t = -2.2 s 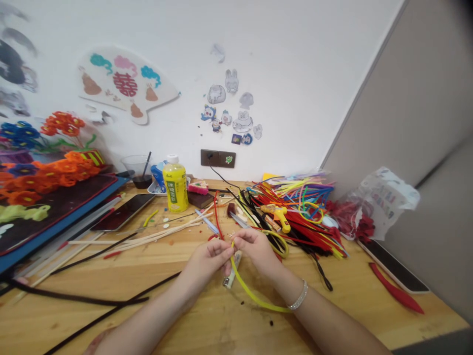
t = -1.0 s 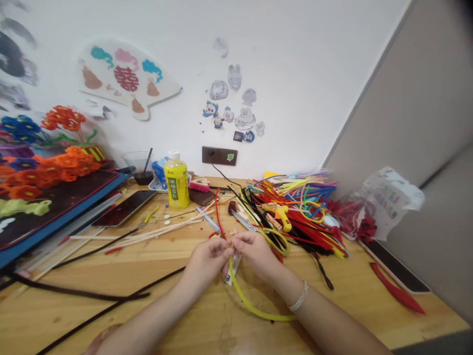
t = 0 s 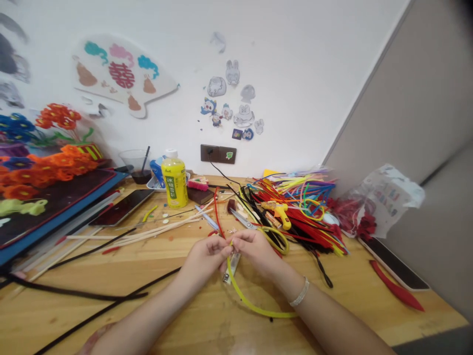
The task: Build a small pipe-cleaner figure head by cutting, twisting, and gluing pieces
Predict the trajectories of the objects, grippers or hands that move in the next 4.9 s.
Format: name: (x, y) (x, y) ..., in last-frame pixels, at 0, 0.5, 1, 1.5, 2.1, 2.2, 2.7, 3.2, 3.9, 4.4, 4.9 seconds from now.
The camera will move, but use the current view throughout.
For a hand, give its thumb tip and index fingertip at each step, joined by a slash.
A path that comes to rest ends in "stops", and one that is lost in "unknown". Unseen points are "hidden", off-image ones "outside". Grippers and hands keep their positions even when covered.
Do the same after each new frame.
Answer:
yellow pipe cleaner: (247, 304) (247, 306) (248, 300) (248, 306) (247, 305) (247, 307) (246, 301) (231, 301) (204, 311) (202, 316) (200, 315)
cream lighter: (232, 268) (232, 268) (232, 268) (232, 268) (232, 268) (232, 268) (232, 268) (231, 269) (235, 240) stops
left hand: (238, 246)/(229, 254) (237, 246)/(230, 255) (234, 246)/(231, 252) (234, 248)/(232, 254) (233, 252)/(231, 257) (233, 252)/(231, 258) (230, 248)/(232, 254) (223, 232)/(220, 240) (213, 234)/(217, 234) (221, 242)/(223, 247) (224, 245)/(221, 252)
right hand: (232, 241)/(227, 244) (229, 242)/(227, 245) (231, 243)/(227, 244) (229, 245)/(227, 248) (230, 246)/(230, 248) (230, 245)/(231, 247) (230, 245)/(228, 246) (234, 267)/(228, 263) (236, 231)/(234, 243) (233, 235)/(232, 248) (227, 240)/(230, 247)

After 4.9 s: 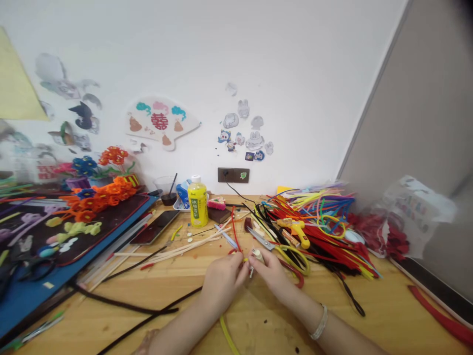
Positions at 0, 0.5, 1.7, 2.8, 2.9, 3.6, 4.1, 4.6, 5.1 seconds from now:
yellow pipe cleaner: (226, 333) (224, 335) (219, 333) (217, 332) (216, 332) (214, 331) (214, 326) stops

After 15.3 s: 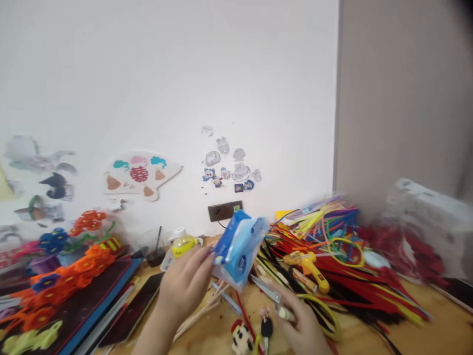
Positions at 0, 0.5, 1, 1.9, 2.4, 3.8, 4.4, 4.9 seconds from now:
cream lighter: (286, 314) (292, 308) (305, 287) (307, 279) (307, 295) (279, 239) (254, 268) (265, 257)
blue tissue pack: (240, 248) (281, 280) (273, 273) (280, 291) (277, 298) (260, 240) stops
stack of white tissues: hidden hidden hidden hidden hidden (167, 254) (237, 282) (245, 283)
left hand: (206, 266)/(214, 261) (261, 289)/(261, 268) (252, 269)/(254, 262) (266, 298)/(273, 294) (257, 291)/(260, 287) (172, 247)/(170, 240) (234, 258)/(231, 254) (246, 274)/(251, 278)
right hand: (278, 315)/(267, 292) (294, 306)/(283, 295) (298, 283)/(297, 258) (288, 276)/(287, 271) (285, 292)/(280, 291) (265, 235)/(266, 235) (235, 274)/(241, 277) (246, 264)/(248, 268)

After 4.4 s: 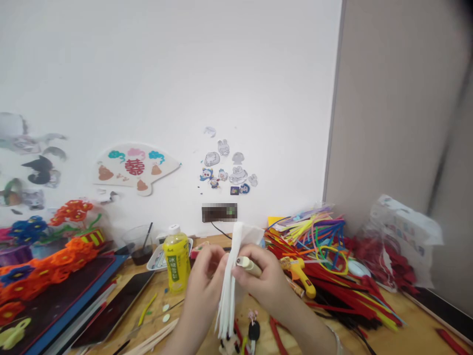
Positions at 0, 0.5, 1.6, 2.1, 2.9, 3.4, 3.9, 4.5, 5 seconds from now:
cream lighter: (249, 265) (261, 256) (279, 245) (328, 218) (274, 251) (323, 222) (313, 231) (298, 245) (273, 249)
stack of white tissues: (232, 279) (240, 280) (230, 258) (244, 271) (233, 264) (245, 268) (240, 272) (231, 265) (231, 283)
single white tissue: hidden hidden hidden (290, 226) (256, 282) (306, 248) (297, 262) (281, 285) (247, 320)
left hand: (230, 255)/(227, 253) (242, 270)/(245, 275) (221, 262)/(210, 247) (229, 264)/(219, 248) (233, 269)/(222, 255) (215, 263)/(219, 255) (216, 266)/(215, 259) (226, 268)/(223, 263) (231, 284)/(222, 265)
right hand: (231, 270)/(237, 274) (243, 261)/(244, 265) (260, 241)/(260, 239) (309, 211)/(311, 210) (262, 246)/(252, 237) (290, 217)/(292, 219) unknown

